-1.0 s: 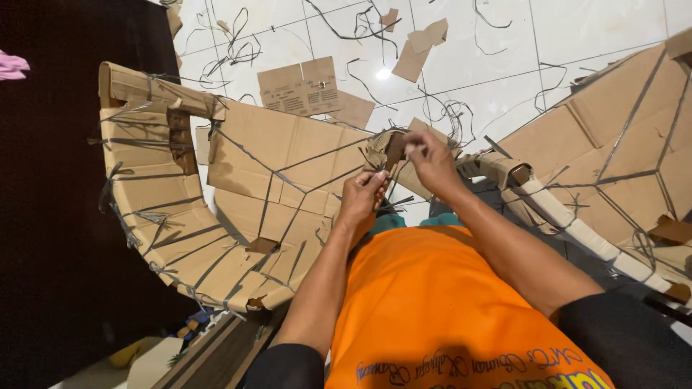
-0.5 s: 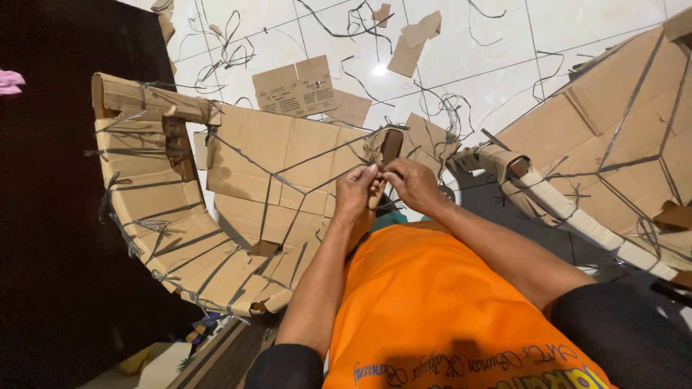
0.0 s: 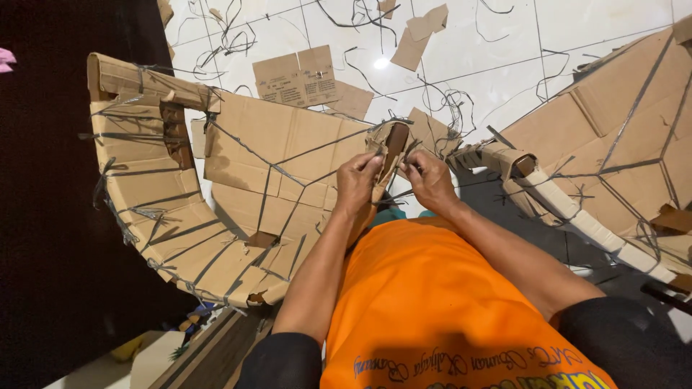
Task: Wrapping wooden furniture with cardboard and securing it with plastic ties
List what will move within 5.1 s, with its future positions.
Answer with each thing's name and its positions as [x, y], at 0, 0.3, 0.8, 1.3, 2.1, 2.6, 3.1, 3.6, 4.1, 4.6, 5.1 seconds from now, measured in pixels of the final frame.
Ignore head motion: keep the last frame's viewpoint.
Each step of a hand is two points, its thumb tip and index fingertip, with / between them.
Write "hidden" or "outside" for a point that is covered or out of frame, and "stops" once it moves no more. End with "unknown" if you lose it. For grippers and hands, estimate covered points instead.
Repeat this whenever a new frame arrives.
black plastic tie string: [393, 163] [391, 166] [380, 167] [389, 166] [387, 170] [381, 168] [373, 165] [370, 164] [374, 164] stops
left hand: [380, 158]/[380, 151] [387, 160]/[383, 157] [386, 165]/[386, 168] [384, 163]/[387, 171] [384, 164]/[381, 169] [377, 156]/[377, 164] [375, 158]/[379, 168] [370, 151]/[376, 167] [362, 150]/[364, 145] [382, 172]/[374, 173] [373, 162]/[373, 166]
right hand: [403, 165]/[406, 168] [396, 168]/[400, 170] [381, 165]/[392, 168] [392, 164]/[392, 162] [395, 170]/[395, 174] [387, 165]/[389, 169] [378, 172]/[377, 164] [373, 167]/[374, 170] [390, 173]/[392, 174] [388, 169]/[388, 172] [386, 168]/[391, 167]

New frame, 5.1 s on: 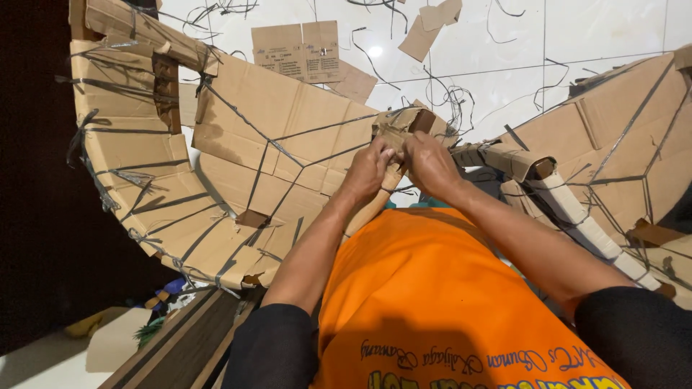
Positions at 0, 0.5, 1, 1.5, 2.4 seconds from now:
left hand: [393, 150]/[392, 153] [391, 147]/[392, 152] [391, 146]/[394, 141] [394, 172]/[387, 163] [384, 168]/[384, 166]

